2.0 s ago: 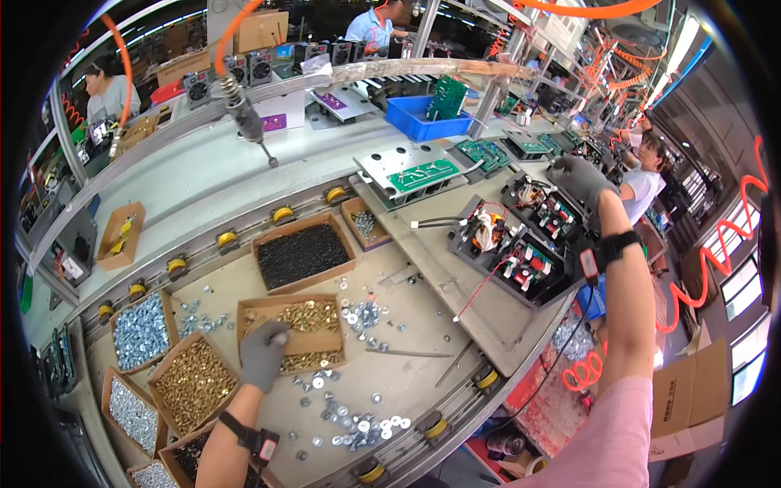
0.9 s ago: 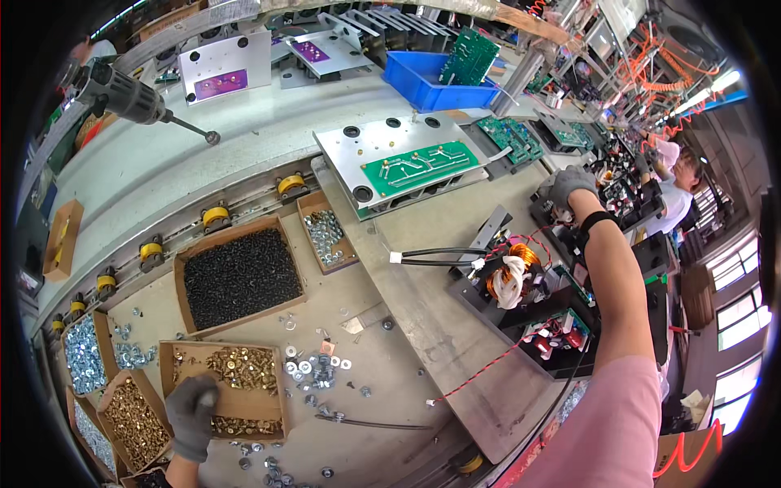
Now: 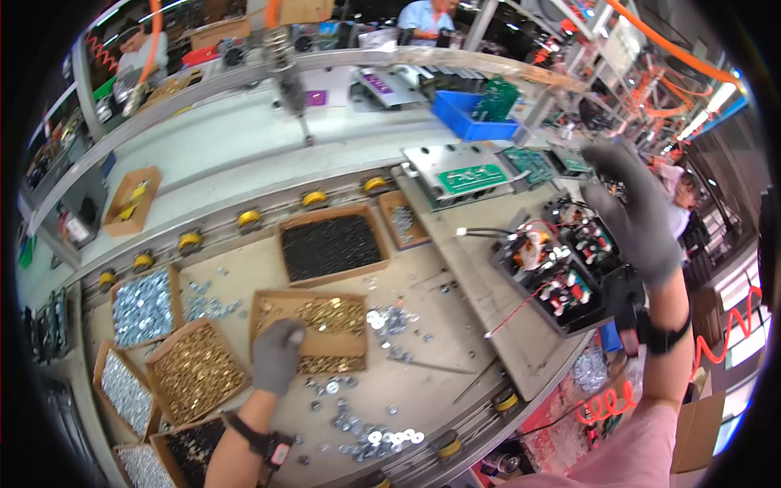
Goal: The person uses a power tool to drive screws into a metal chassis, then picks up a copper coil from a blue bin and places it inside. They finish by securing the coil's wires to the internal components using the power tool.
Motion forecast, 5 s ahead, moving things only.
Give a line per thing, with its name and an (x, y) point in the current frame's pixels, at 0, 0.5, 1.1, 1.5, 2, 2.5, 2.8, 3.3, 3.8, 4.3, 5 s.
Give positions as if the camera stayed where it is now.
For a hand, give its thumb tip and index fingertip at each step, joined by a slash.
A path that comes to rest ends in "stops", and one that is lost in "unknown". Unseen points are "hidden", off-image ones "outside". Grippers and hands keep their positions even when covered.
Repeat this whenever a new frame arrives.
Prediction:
gray-green pallet board: hidden (79, 419) (86, 399) (102, 388) (127, 385) (204, 410) (281, 351) stops
gray metal chassis with fan: hidden hidden hidden hidden (107, 432) (185, 392) (299, 329) stops
gray metal chassis with fan: hidden hidden hidden hidden hidden (116, 431) (203, 379) stops
black cable with white connector: hidden hidden (79, 425) (79, 425) (79, 425) (79, 425) (239, 330) (344, 402) (296, 368) (298, 347) (297, 390)
black cable with white connector: hidden hidden hidden hidden hidden (132, 404) (145, 413) (196, 441) outside outside hidden
left hand: (301, 333)/(303, 326) (270, 320)/(275, 310) (115, 428)/(95, 421) (125, 425)/(110, 422) (188, 440)/(154, 423) outside/(326, 471) (189, 395)/(191, 382) (240, 469)/(254, 458) (304, 451)/(313, 462) (293, 435)/(316, 461) (173, 434)/(135, 395)
right hand: (587, 192)/(591, 157) (418, 467)/(416, 443) (419, 430)/(415, 410) (440, 388)/(436, 373) (425, 392)/(416, 380) (414, 403)/(397, 399) (403, 439)/(388, 431) (395, 464)/(377, 454) (343, 477)/(325, 467) (361, 451)/(333, 446) (380, 470)/(352, 472)

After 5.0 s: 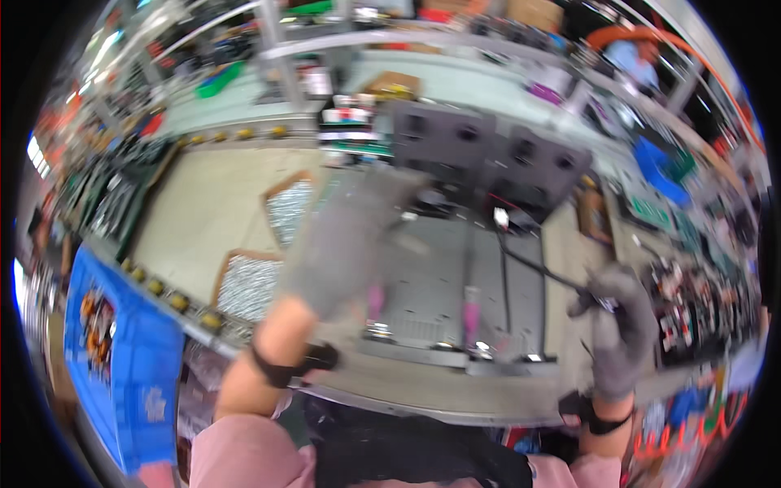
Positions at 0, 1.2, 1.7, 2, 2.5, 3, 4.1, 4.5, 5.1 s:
copper coil with leads: hidden (141, 350) (126, 353) (67, 310) (194, 376) (358, 384) (226, 362) (280, 337) (437, 338)
black cable with white connector: (531, 266) hidden hidden hidden (506, 258) (481, 265) (560, 309) stops
left hand: (410, 240)/(411, 188) (147, 339)/(145, 326) (126, 316)/(126, 322) (43, 289)/(41, 288) (177, 267)/(193, 263) (470, 329)/(469, 320) (235, 353)/(244, 350) (270, 312)/(306, 239) (459, 365)/(455, 317)

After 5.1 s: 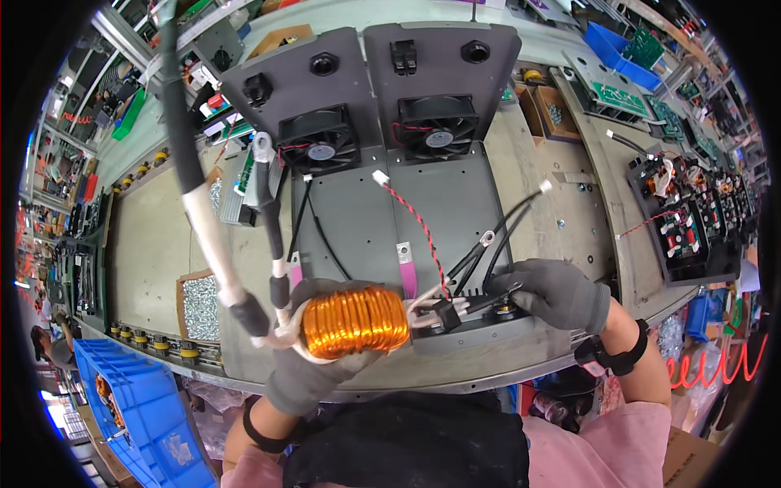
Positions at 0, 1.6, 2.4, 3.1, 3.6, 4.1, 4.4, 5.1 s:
copper coil with leads: (354, 322) (346, 306) (344, 322) (338, 335) (631, 320) (624, 361) (615, 362) (600, 255)
black cable with white connector: (506, 232) (506, 232) (506, 232) (506, 232) (506, 232) (520, 269) (514, 254) (462, 369)
left hand: (382, 349)/(361, 296) (356, 359)/(343, 317) (355, 362)/(342, 314) (347, 341)/(350, 319) (661, 294)/(639, 231) (544, 216)/(523, 240) (483, 268)/(473, 254) (400, 434)/(418, 420)
right hand: (516, 299)/(499, 284) (480, 304)/(486, 300) (480, 303)/(480, 296) (528, 278)/(525, 246) (592, 290)/(565, 265) (528, 377)/(546, 361) (520, 378)/(544, 356) (534, 288)/(533, 277)

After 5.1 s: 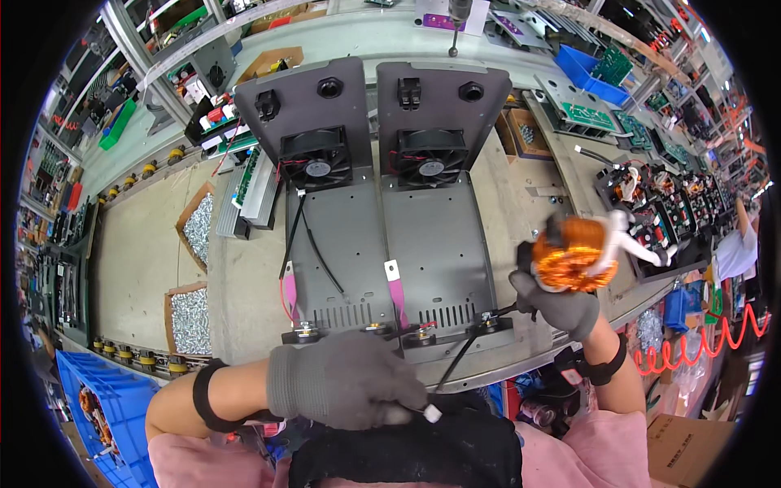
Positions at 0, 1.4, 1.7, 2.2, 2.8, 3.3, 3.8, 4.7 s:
gray-green pallet board: (390, 256) (390, 256) (390, 256) (390, 256) (390, 256) (390, 256) (378, 257) (394, 237)
gray metal chassis with fan: (433, 213) (433, 213) (433, 213) (442, 202) (520, 218) (515, 221) (541, 208) (541, 208)
gray metal chassis with fan: (327, 213) (327, 213) (327, 213) (327, 213) (327, 213) (327, 213) (346, 215) (352, 204)
copper coil with leads: (574, 254) (485, 287) (487, 285) (488, 293) (504, 282) (520, 289) stops
black cable with white connector: (458, 360) (477, 332) (477, 332) (477, 332) (477, 332) (477, 332) (477, 332) hidden
left hand: (405, 426)/(421, 411) (469, 317)/(460, 277) (478, 317)/(478, 291) (485, 312)/(469, 278) (493, 301)/(508, 262) (333, 289)/(341, 241) (229, 290)/(207, 271) (358, 286)/(363, 275)
right hand: (515, 288)/(514, 279) (532, 257)/(518, 225) (441, 362)/(428, 356) (467, 140)/(466, 118) (468, 150)/(473, 128) (552, 231)/(547, 218) (585, 211)/(582, 198) (415, 312)/(410, 288)

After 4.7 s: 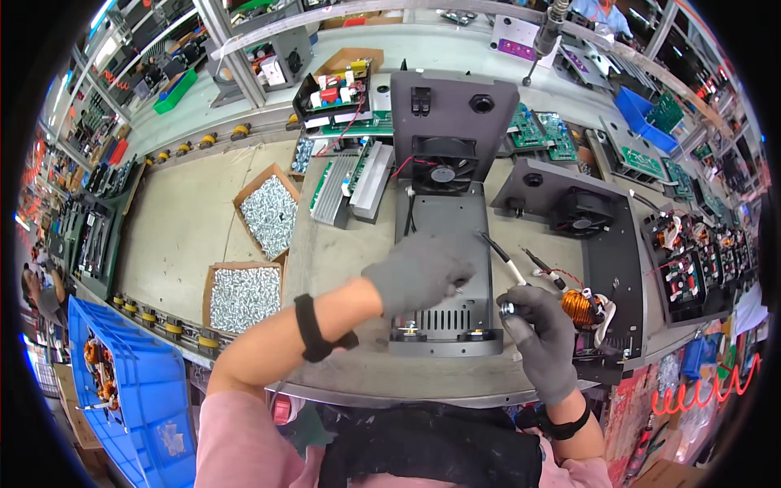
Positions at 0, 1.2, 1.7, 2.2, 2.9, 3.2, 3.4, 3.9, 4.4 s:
copper coil with leads: hidden hidden (131, 351) (54, 339) (299, 284) (315, 285) (313, 292) (361, 336) (371, 334)
black cable with white connector: (411, 222) hidden hidden hidden (476, 235) (474, 238) (472, 240) (471, 289) (458, 278)
left hand: (447, 291)/(453, 281) (82, 319)/(79, 309) (129, 350)/(129, 355) (60, 352)/(42, 331) (279, 286)/(320, 256) (298, 294)/(329, 259) (298, 302)/(326, 264) (343, 347)/(370, 309) (360, 346)/(378, 316)
right hand: (509, 319)/(509, 296) (533, 244)/(527, 227) unknown

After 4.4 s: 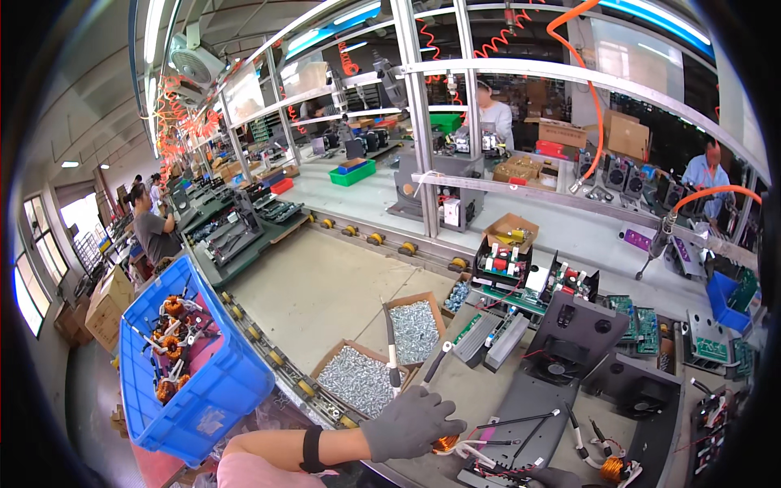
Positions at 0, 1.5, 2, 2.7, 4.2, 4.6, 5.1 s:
black cable with white connector: (525, 425) (503, 445) stops
left hand: (433, 441)/(458, 427) (408, 456)/(434, 448) (408, 455)/(434, 448) (418, 459)/(437, 454) (423, 460)/(436, 453) (425, 458)/(438, 453) (429, 456)/(437, 453)
right hand: (534, 483)/(530, 471) outside outside outside stops

